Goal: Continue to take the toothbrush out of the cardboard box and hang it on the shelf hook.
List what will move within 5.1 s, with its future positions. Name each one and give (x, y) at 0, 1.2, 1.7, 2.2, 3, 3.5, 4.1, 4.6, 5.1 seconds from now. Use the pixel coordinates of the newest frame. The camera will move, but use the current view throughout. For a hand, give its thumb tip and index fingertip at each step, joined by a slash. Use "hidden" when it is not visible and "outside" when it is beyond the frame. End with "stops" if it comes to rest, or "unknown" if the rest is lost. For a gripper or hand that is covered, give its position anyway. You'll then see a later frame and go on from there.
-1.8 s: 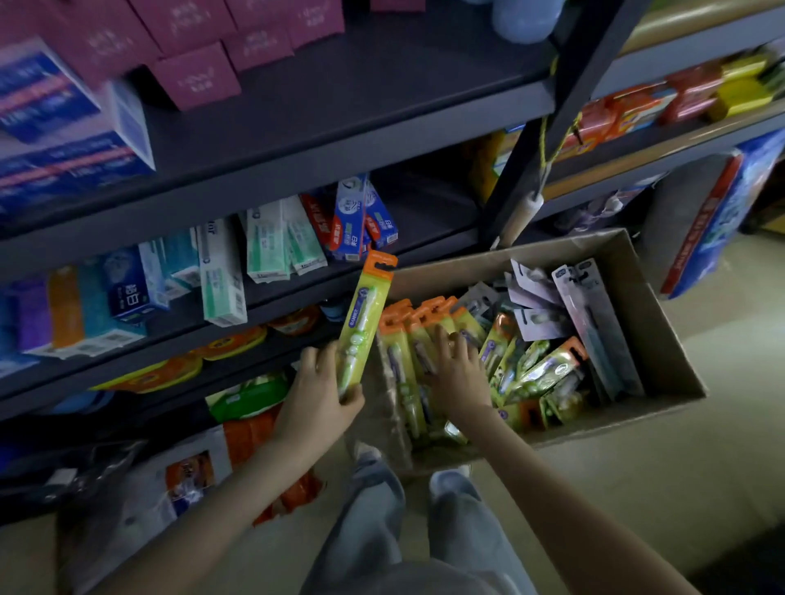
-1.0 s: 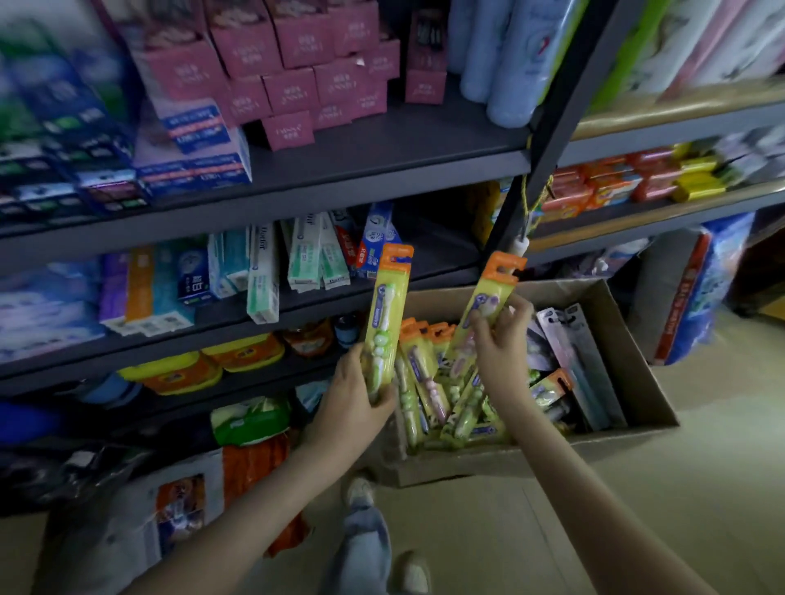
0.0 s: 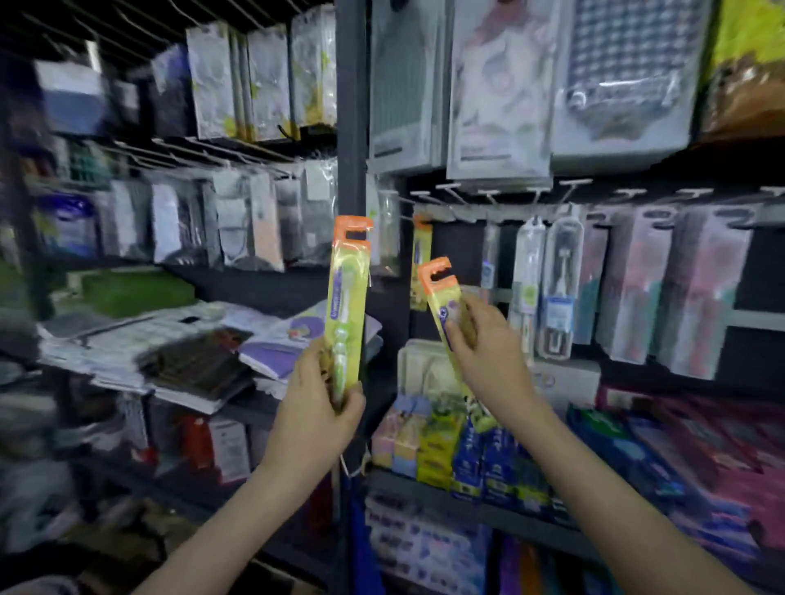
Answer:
yellow toothbrush pack, green brush: (346, 313) (332, 257) (391, 258) (416, 291) (415, 260) stops
yellow toothbrush pack, orange top: (454, 325) (420, 266) (407, 243) (407, 243) hidden hidden hidden hidden hidden
left hand: (357, 384)/(336, 341) (348, 303)/(323, 269) (386, 316)/(364, 279) (376, 291)/(381, 245) (371, 291)/(382, 257) (362, 293)/(370, 262) outside outside outside
right hand: (447, 319)/(451, 297) (419, 251)/(431, 251) (362, 277)/(389, 241) (414, 292)/(414, 258) (406, 262)/(425, 242) (414, 324)/(426, 289) outside outside outside

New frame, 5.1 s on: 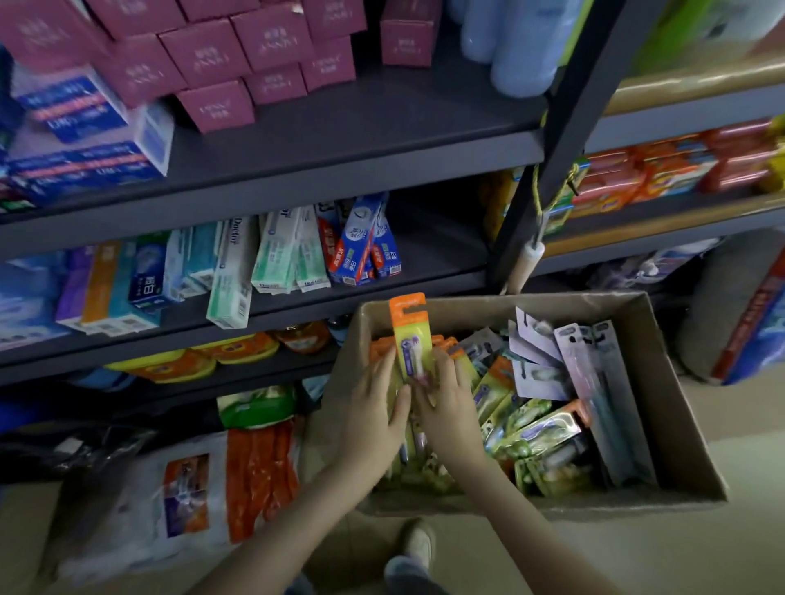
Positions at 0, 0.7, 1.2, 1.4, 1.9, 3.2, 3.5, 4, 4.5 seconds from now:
yellow toothbrush pack, pink brush: (415, 362) (354, 372) (310, 388) (296, 388) outside hidden hidden hidden hidden
yellow toothbrush pack, orange top: hidden (436, 376) (446, 367) (441, 353) outside hidden hidden hidden hidden
left hand: (410, 380)/(393, 340) (374, 367)/(360, 348) (328, 383)/(313, 364) (313, 384)/(296, 359) outside unknown
right hand: (417, 378)/(427, 350) (432, 387)/(444, 341) (445, 367)/(462, 336) (437, 342)/(463, 305) outside unknown

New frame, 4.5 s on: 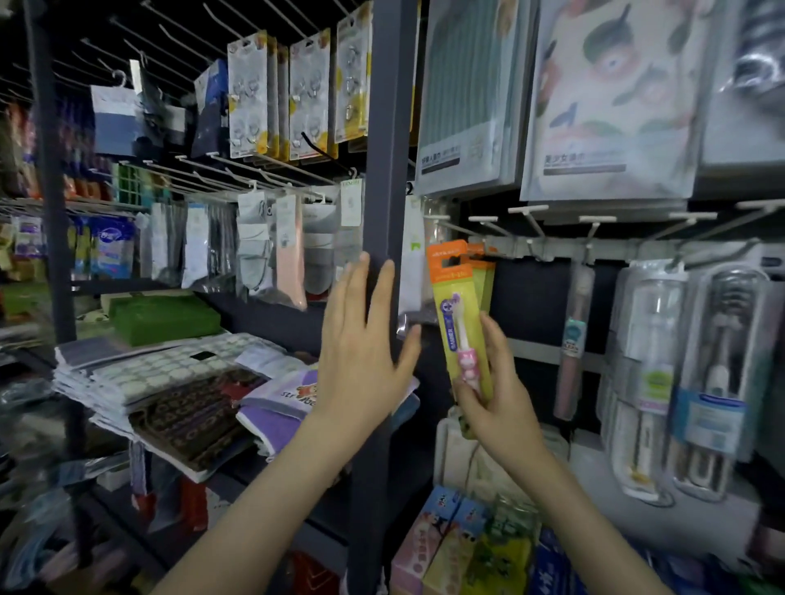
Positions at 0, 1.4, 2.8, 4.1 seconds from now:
yellow toothbrush pack, pink brush: (461, 337) (443, 291) stops
left hand: (412, 320)/(380, 263) (409, 356)/(404, 296) unknown
right hand: (457, 374)/(476, 311) (463, 373)/(498, 330) unknown

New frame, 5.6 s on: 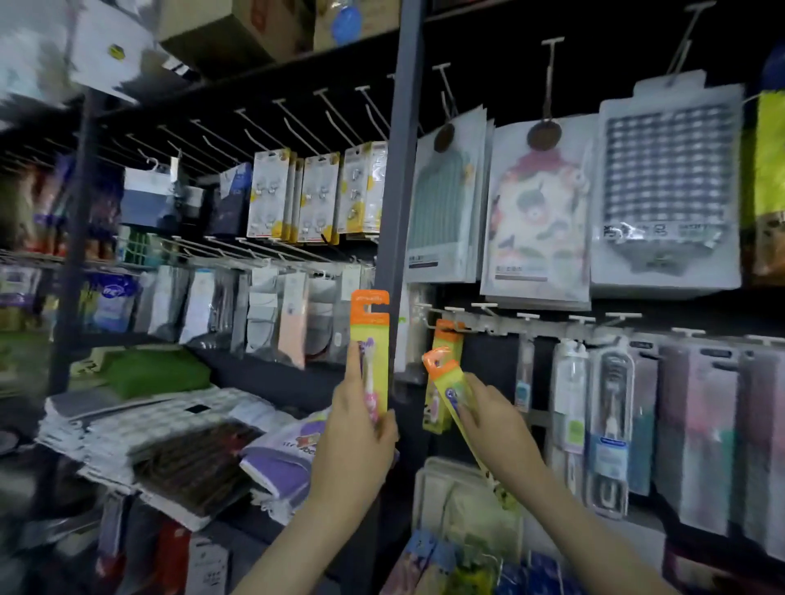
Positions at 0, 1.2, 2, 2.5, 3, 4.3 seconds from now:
yellow toothbrush pack, pink brush: (369, 368) (431, 374) (436, 381) (437, 375) (436, 384) (436, 384)
yellow toothbrush pack, orange top: (466, 420) (454, 355) (454, 355) hidden hidden hidden
left hand: (392, 404)/(349, 342) (438, 419)/(414, 360) (389, 388)/(399, 350) (386, 385)/(398, 351) outside unknown
right hand: (456, 400)/(460, 370) (420, 397)/(412, 380) (429, 363)/(426, 363) (441, 381)/(454, 386) outside unknown

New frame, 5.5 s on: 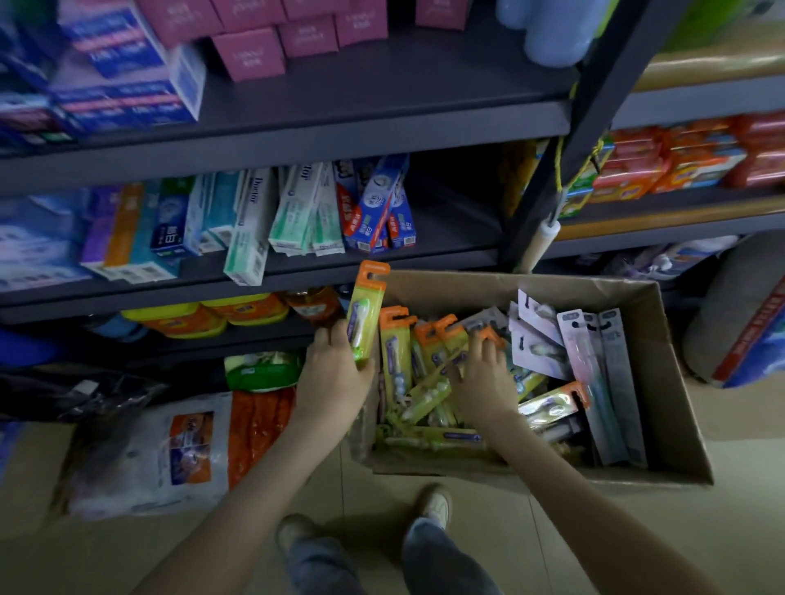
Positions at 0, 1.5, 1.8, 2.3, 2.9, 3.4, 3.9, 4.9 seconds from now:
yellow toothbrush pack, green brush: (362, 325) hidden hidden hidden hidden outside outside outside

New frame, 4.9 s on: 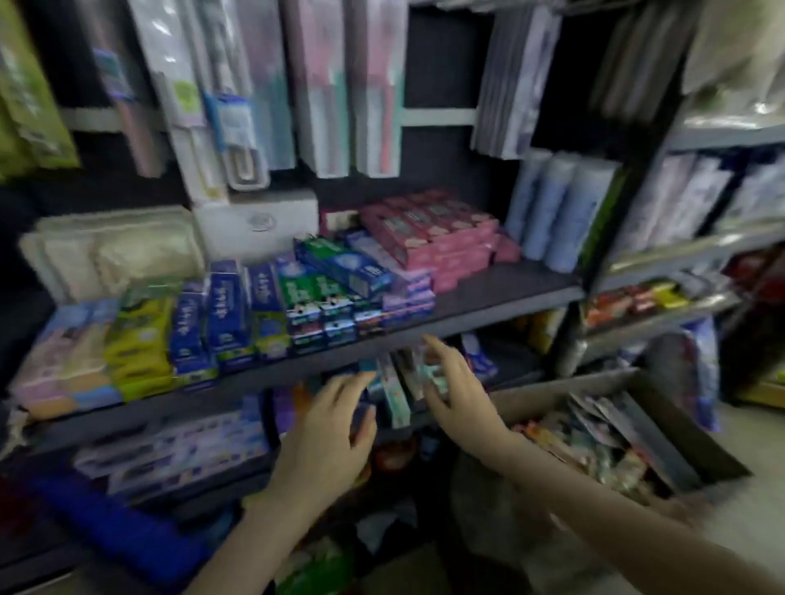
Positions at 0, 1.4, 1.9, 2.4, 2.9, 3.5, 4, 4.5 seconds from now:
yellow toothbrush pack, blue brush: hidden (558, 452) (517, 443) (465, 394) (102, 247) outside outside outside
yellow toothbrush pack, orange top: hidden hidden (556, 451) (516, 388) (225, 231) outside outside outside
left hand: (378, 399)/(378, 364) (542, 501)/(538, 470) (525, 467)/(497, 454) (483, 438)/(455, 428) (139, 328)/(80, 319) outside outside outside
right hand: (422, 379)/(420, 335) (581, 461)/(569, 432) (564, 459)/(557, 433) (515, 402)/(513, 368) (236, 269)/(232, 202) outside outside outside

